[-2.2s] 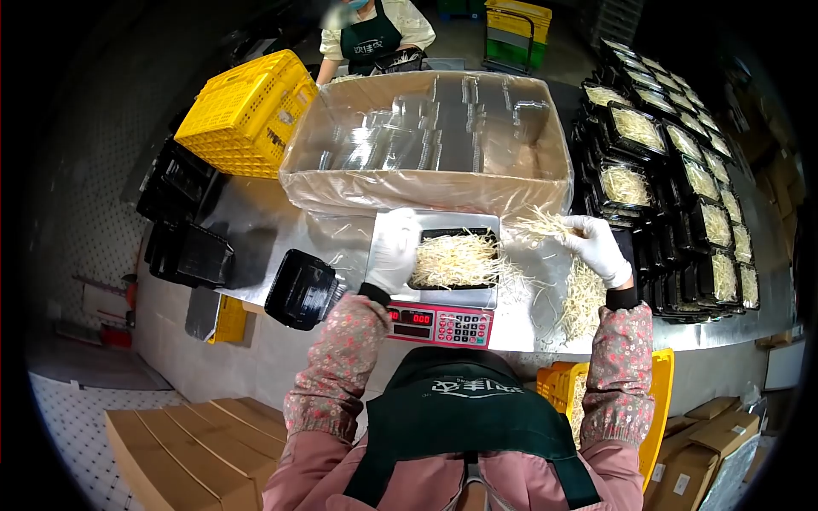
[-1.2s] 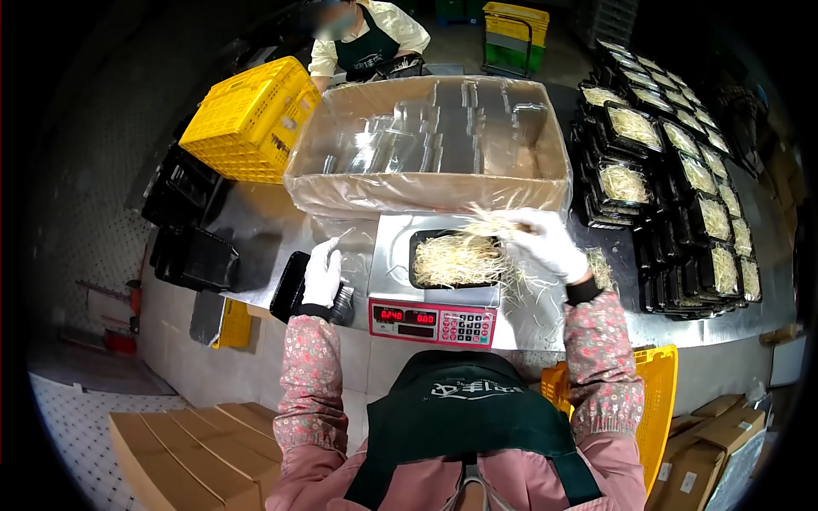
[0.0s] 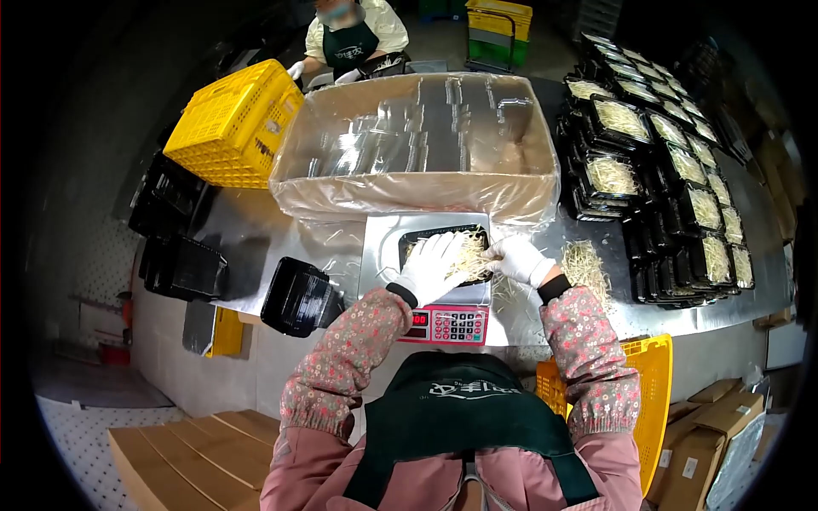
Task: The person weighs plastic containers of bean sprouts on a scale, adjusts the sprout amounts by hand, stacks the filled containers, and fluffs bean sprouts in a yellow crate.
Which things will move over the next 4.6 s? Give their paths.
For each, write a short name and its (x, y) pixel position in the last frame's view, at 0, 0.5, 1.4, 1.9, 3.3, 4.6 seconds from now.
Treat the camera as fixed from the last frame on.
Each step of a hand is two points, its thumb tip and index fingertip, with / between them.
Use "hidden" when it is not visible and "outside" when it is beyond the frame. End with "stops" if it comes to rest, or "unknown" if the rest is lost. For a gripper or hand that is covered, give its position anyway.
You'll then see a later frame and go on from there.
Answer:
left hand: (462, 276)/(459, 238) (439, 279)/(405, 222) (437, 278)/(423, 232) (432, 271)/(420, 234) (452, 269)/(451, 237) (441, 266)/(442, 240)
right hand: (491, 267)/(487, 255) (482, 231)/(473, 218) (461, 246)/(456, 228) (520, 242)/(517, 240) (436, 262)/(453, 232) (512, 238)/(507, 222)

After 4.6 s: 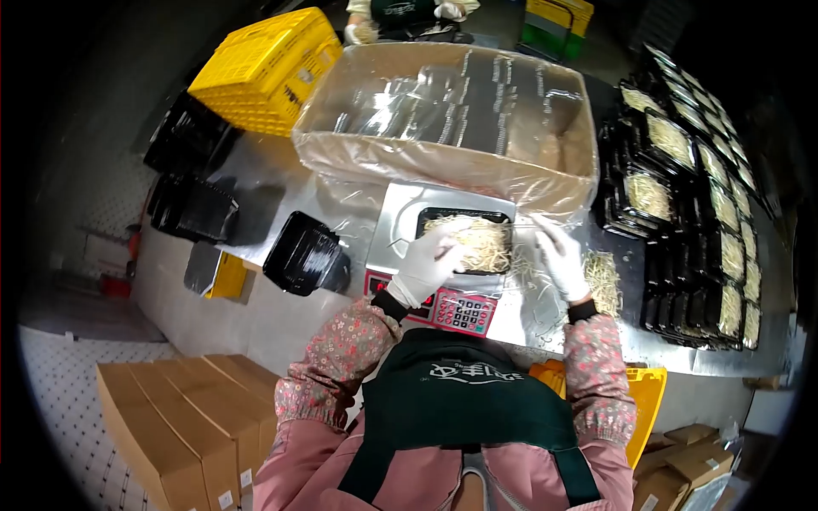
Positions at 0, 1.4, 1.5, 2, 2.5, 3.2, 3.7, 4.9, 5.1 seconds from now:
left hand: (459, 251)/(466, 224) (424, 219)/(425, 219) (423, 220)/(424, 220) (419, 263)/(417, 262) (418, 251)/(410, 253) (426, 257)/(423, 261) (440, 304)/(445, 300) (444, 200)/(433, 213) (440, 200)/(431, 208)
right hand: (538, 236)/(537, 219) (496, 218)/(495, 219) (495, 219)/(495, 220) (502, 263)/(509, 256) (501, 258)/(506, 257) (508, 245)/(507, 244) (531, 222)/(527, 213) (481, 203)/(488, 217) (482, 197)/(483, 215)

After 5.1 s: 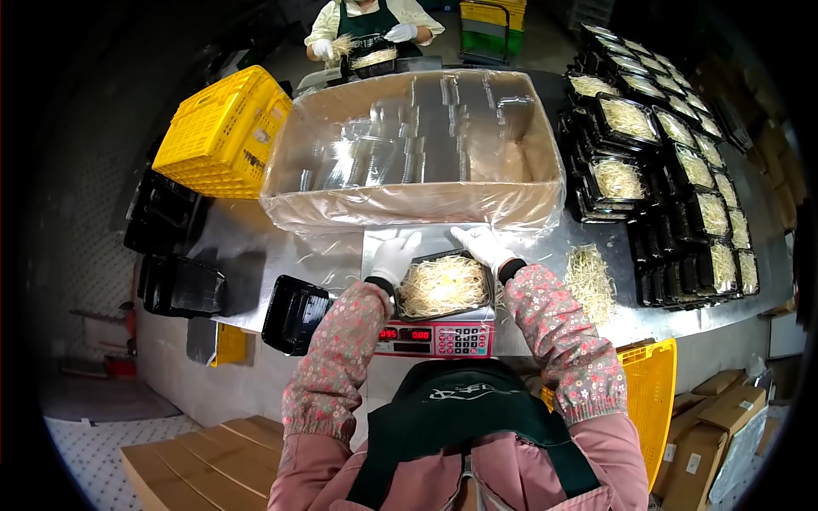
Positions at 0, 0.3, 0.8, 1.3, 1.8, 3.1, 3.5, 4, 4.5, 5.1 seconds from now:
black plastic tray of bean sprouts: (442, 285) (441, 286) (436, 283) (442, 279) (539, 247) (629, 169) stops
clear plastic lid: (442, 284) (441, 284) (435, 282) (442, 278) (540, 246) (630, 168) stops
black plastic tray: (294, 314) (294, 314) (294, 314) (294, 314) (294, 314) (294, 314) (295, 313) (267, 299) (390, 257) (543, 300)
small handful of bean sprouts: hidden hidden hidden hidden hidden hidden hidden hidden (590, 287) (553, 304)
left hand: (415, 239)/(408, 246) (400, 303)/(394, 306) (418, 311)/(415, 319) (418, 310)/(416, 315) (516, 309)/(515, 296) (410, 279)/(405, 252) (300, 322)/(287, 317) (272, 306)/(268, 310) (384, 295)/(381, 284) (536, 327)/(543, 325)
right hand: (455, 227)/(460, 243) (480, 267)/(485, 279) (421, 265)/(428, 230) (469, 235)/(471, 211) (572, 266)/(575, 272) (526, 328)/(558, 295) (489, 282)/(502, 249) (562, 308)/(608, 302) (594, 278)/(598, 274) (581, 309)/(587, 281)

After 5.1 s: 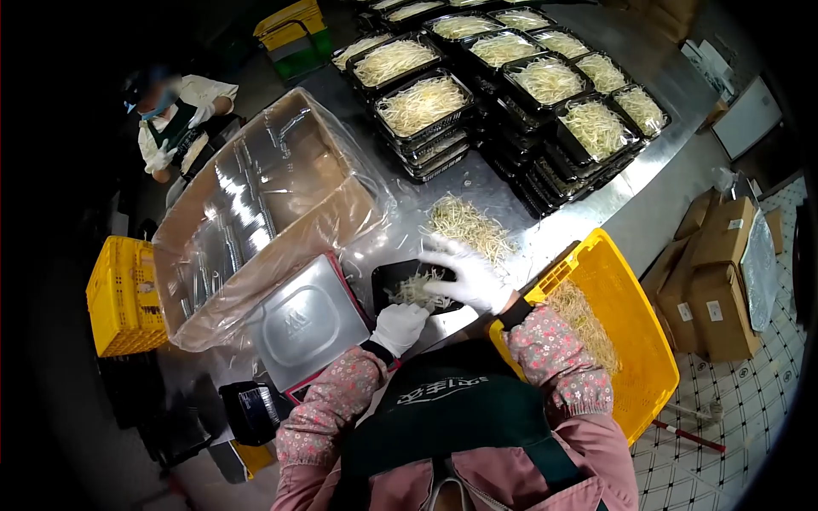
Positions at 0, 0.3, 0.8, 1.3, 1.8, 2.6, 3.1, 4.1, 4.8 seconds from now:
black plastic tray: (414, 287) (413, 284) (413, 288) (421, 280) (411, 244) (416, 251) stops
small handful of bean sprouts: (419, 289) (416, 248) stops
left hand: (418, 319)/(425, 312) (423, 316)/(427, 305) (413, 320)/(419, 308) (420, 314)/(429, 302) (414, 276)/(418, 261) (525, 342)/(496, 335) (575, 330)/(561, 328) (544, 313)/(523, 290) (579, 373)/(549, 374)
right hand: (430, 289)/(423, 256) (474, 275)/(469, 245) (452, 250)/(442, 227) (437, 287)/(427, 275) (639, 369)/(638, 359) (557, 338)/(576, 326) (578, 337)/(564, 343) (598, 330)/(609, 330) (595, 386)/(592, 375)

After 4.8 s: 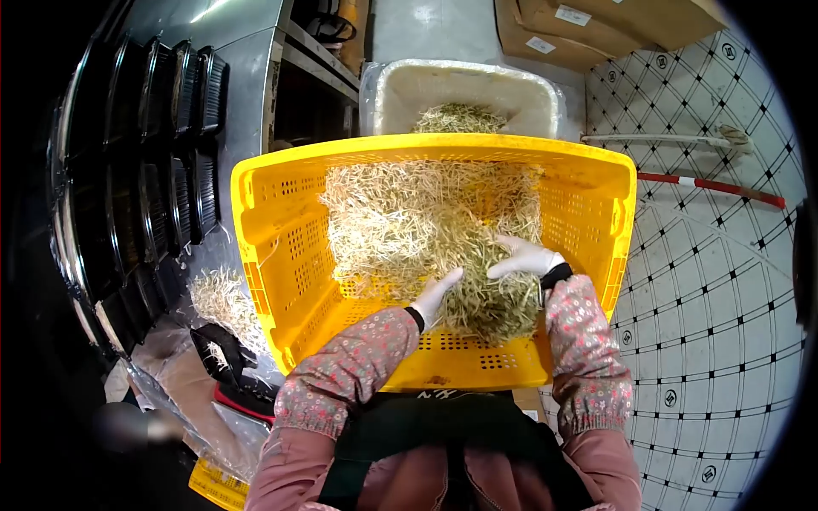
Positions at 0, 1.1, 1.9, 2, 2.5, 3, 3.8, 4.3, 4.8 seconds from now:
left hand: (457, 270)/(445, 275) (370, 280)/(369, 265) (426, 270)/(425, 258) (411, 271)/(413, 256) (360, 294)/(368, 282) (367, 284)/(365, 256) (368, 269)/(369, 248) (396, 288)/(407, 269) (405, 281)/(410, 253)
right hand: (490, 276)/(494, 237) (454, 241)/(450, 225) (429, 286)/(440, 243) (427, 282)/(433, 234) (441, 283)/(432, 232) (463, 263)/(454, 227) (468, 227)/(474, 200) (443, 270)/(435, 261) (432, 272)/(421, 256)

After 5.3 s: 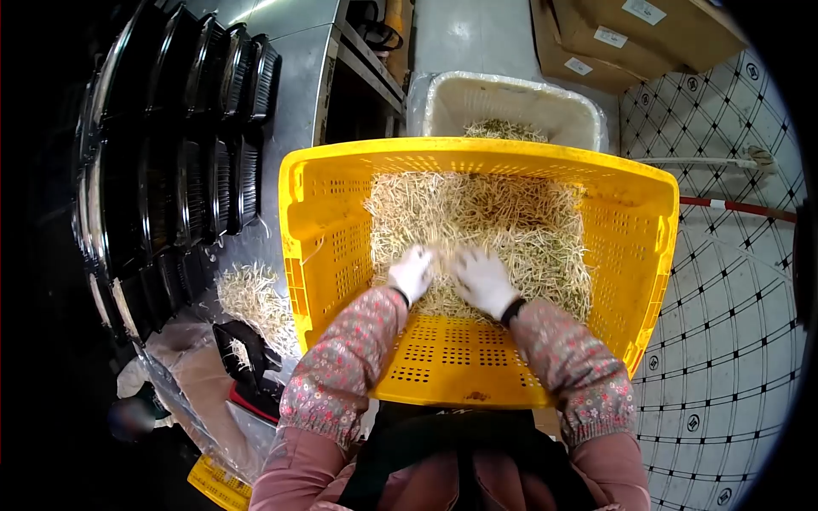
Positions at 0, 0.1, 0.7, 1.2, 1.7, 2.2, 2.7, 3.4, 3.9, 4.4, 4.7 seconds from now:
black plastic tray: (243, 351) (243, 351) (243, 351) (243, 351) (243, 351) (243, 351) (238, 352) (234, 410) (247, 463) (252, 462) (247, 454)
large clump of bean sprouts: hidden hidden hidden hidden (517, 202) (480, 211) (448, 252) (207, 442) (247, 461) (251, 464) (244, 442)
left hand: (429, 275)/(436, 249) (423, 286)/(434, 255) (453, 286)/(468, 249) (449, 254)/(457, 214) (450, 268)/(462, 235) (326, 348)/(317, 333) (246, 390)/(269, 375) (240, 435)/(232, 421) (265, 478)/(259, 479) (259, 460)/(247, 456) (258, 456)/(253, 454)
right hand: (459, 289)/(451, 256) (468, 296)/(457, 264) (482, 238)/(487, 208) (491, 243)/(485, 224) (499, 220)/(512, 189) (474, 239)/(486, 220) (453, 260)/(450, 223) (221, 450)/(194, 432) (223, 443)/(204, 430) (236, 467)/(231, 462) (251, 471)/(244, 461)

